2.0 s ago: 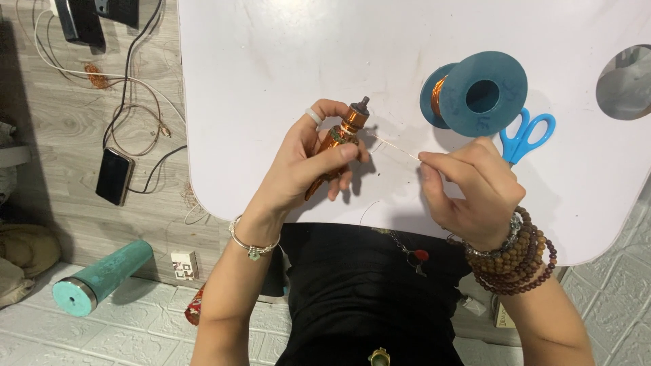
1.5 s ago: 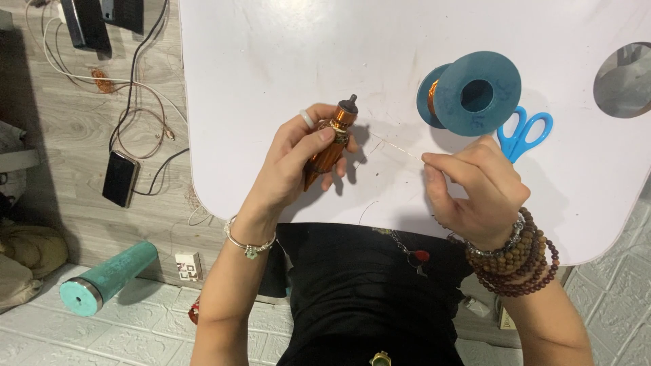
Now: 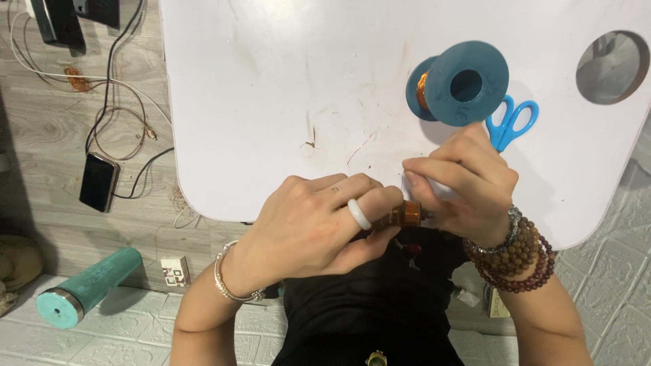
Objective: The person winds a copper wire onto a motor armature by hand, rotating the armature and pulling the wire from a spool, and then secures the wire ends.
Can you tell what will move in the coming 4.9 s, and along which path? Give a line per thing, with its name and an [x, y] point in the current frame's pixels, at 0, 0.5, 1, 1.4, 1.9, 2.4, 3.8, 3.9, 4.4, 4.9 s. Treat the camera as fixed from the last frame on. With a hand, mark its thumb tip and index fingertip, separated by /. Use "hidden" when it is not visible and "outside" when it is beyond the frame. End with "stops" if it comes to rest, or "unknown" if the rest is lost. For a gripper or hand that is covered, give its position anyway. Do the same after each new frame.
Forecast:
copper-wound motor armature: [392, 217] [365, 148] [376, 177] [389, 200] [366, 183] [328, 176] [282, 165] [294, 179] [396, 198] outside
blue spool of copper wire: [459, 84] [459, 84] [459, 84] [459, 84] [459, 84] [448, 112] [563, 14] stops
thin copper wire strand: [404, 183] [392, 155] [392, 170] [399, 185] [404, 157] [387, 150] hidden hidden hidden [420, 29]
left hand: [396, 226]/[390, 193] [385, 165]/[371, 131] [389, 185]/[366, 168] [387, 206]/[374, 185] [384, 193]/[375, 172] [347, 184]/[339, 166] [325, 188]/[299, 136] [342, 204]/[321, 145] [421, 239]/[415, 148] [398, 51]/outside
right hand: [413, 162]/[410, 165] [398, 163]/[402, 161] [387, 170]/[395, 165] [413, 183]/[403, 176] [427, 168]/[434, 160] [439, 142]/[448, 119] [375, 146]/[349, 87] [404, 138]/[381, 89] [463, 81]/[435, 77] [442, 56]/[429, 47]

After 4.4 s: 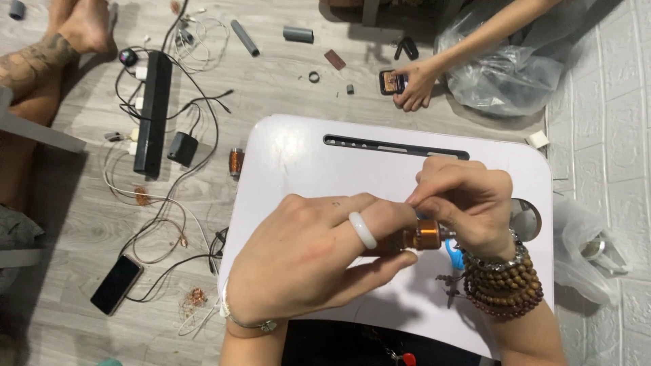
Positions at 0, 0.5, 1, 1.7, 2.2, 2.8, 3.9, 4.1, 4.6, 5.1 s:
copper-wound motor armature: [399, 239] [374, 170] [417, 202] [400, 176] [398, 163] [421, 218] [409, 183] [422, 201] [435, 229] [396, 176]
thin copper wire strand: hidden [403, 182] [427, 190] [416, 186] [408, 183] [424, 197] [422, 195] [428, 196] [424, 215] [406, 190]
left hand: [410, 256]/[404, 220] [396, 190]/[381, 151] [409, 215]/[401, 194] [418, 198]/[407, 154] [393, 181]/[385, 156] [413, 235]/[407, 207] [407, 200]/[394, 173] [407, 212]/[404, 193] [406, 228]/[423, 217] [411, 192]/[397, 161]
right hand: [422, 203]/[411, 201] [413, 193]/[407, 189] [440, 197]/[436, 195] [424, 184]/[420, 184] [425, 193]/[429, 191] [429, 175]/[427, 178] [431, 197]/[432, 196] [444, 197]/[443, 191] [432, 199]/[423, 202] [414, 193]/[412, 192]

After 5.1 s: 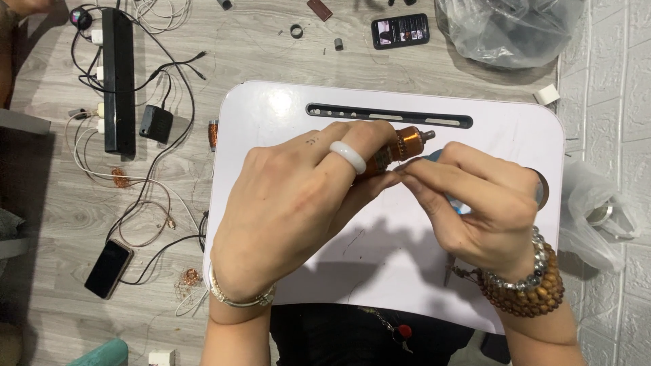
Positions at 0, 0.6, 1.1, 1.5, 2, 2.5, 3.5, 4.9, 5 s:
copper-wound motor armature: [384, 155] [397, 159] [386, 161] [401, 176] [427, 194] [388, 177] [436, 211] [381, 141] [382, 145]
thin copper wire strand: [398, 168] [411, 173] [402, 185] [420, 194] [437, 190] [421, 211] [447, 199] [390, 159] [392, 161]
left hand: [403, 174]/[386, 135] [389, 177]/[385, 147] [394, 180]/[379, 145] [403, 195]/[390, 163] [407, 202]/[402, 185] [399, 195]/[389, 160] [414, 220]/[413, 195] [389, 161]/[379, 128] [388, 161]/[380, 133]
right hand: [408, 171]/[405, 170] [428, 176]/[427, 169] [426, 197]/[421, 191] [454, 198]/[443, 198] [462, 194]/[453, 189] [445, 206]/[452, 218] [468, 191]/[466, 183] [402, 175]/[398, 166] [406, 174]/[402, 167]

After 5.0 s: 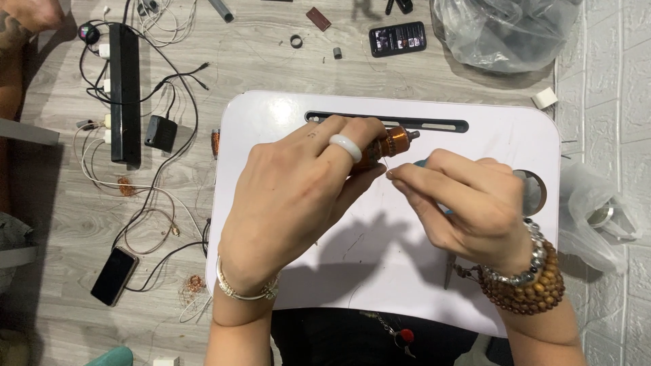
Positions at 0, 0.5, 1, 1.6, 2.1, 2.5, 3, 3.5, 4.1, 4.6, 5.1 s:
copper-wound motor armature: [374, 148] [362, 146] [403, 191] [414, 217] [401, 200] [382, 157] [379, 170] [365, 162] [366, 176] [395, 177] [429, 199]
thin copper wire strand: [386, 165] [387, 171] [411, 181] [418, 198] [406, 183] [394, 169] [402, 185] [399, 183] [408, 184] hidden hidden
left hand: [381, 164]/[372, 137] [377, 167]/[364, 126] [399, 201]/[379, 184] [409, 229]/[389, 206] [409, 222]/[398, 171] [393, 176]/[380, 138] [393, 194]/[383, 147] [383, 178]/[383, 141] [388, 197]/[396, 162] [421, 210]/[418, 159] [453, 237]/[442, 184]
right hand: [399, 177]/[395, 170] [404, 185]/[402, 180] [431, 183]/[426, 176] [425, 184]/[422, 176] [417, 181]/[395, 168] [407, 172]/[400, 167] [421, 184]/[417, 186] [421, 194]/[414, 194] [442, 193]/[432, 180] [465, 177]/[466, 120] [461, 208]/[449, 160]

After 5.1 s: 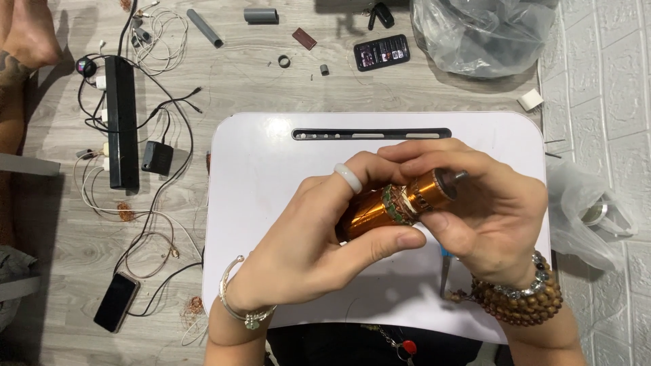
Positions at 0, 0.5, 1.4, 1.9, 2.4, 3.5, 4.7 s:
copper-wound motor armature: [395, 206] [398, 213] [426, 220] [368, 194] [356, 188] [379, 197] [350, 199]
thin copper wire strand: hidden hidden hidden hidden [390, 199] [403, 218] [372, 182]
left hand: [416, 242]/[406, 191] [416, 249]/[407, 191] [416, 237]/[425, 190] [388, 222]/[383, 165] [376, 219]/[375, 167] [385, 207]/[391, 196] [365, 224]/[358, 178]
right hand: [425, 213]/[413, 168] [427, 223]/[417, 181] [436, 230]/[437, 195] [410, 199]/[406, 163] [411, 208]/[410, 200] [437, 244]/[416, 224] [401, 178]/[381, 172]

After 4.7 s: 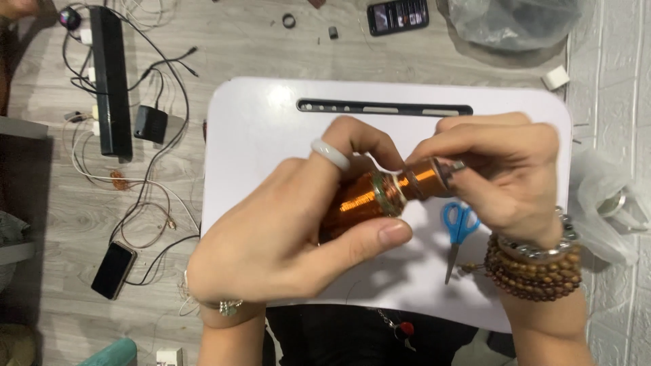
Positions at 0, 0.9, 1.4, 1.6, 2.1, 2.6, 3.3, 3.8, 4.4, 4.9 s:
copper-wound motor armature: [382, 195] [395, 169] [406, 213] [404, 218] [404, 223] [404, 217] [403, 221] [397, 223] [394, 222] [404, 229]
thin copper wire strand: [401, 171] [415, 182] [426, 192] [424, 195] [426, 199] [421, 196] [417, 202] [417, 200] [411, 190] [425, 197]
left hand: [402, 228]/[391, 170] [406, 188]/[400, 161] [413, 237]/[408, 199] [415, 245]/[402, 203] [415, 248]/[397, 212] [414, 243]/[398, 204] [412, 242]/[394, 205] [410, 249]/[410, 192] [405, 250]/[402, 195] [414, 256]/[405, 225]
right hand: [439, 171]/[410, 159] [438, 190]/[430, 184] [430, 171]/[431, 175] [428, 172]/[425, 175] [434, 177]/[431, 175] [430, 180]/[425, 175] [442, 196]/[428, 178] [431, 154]/[426, 153] [426, 152]/[419, 151] [441, 153]/[431, 145]

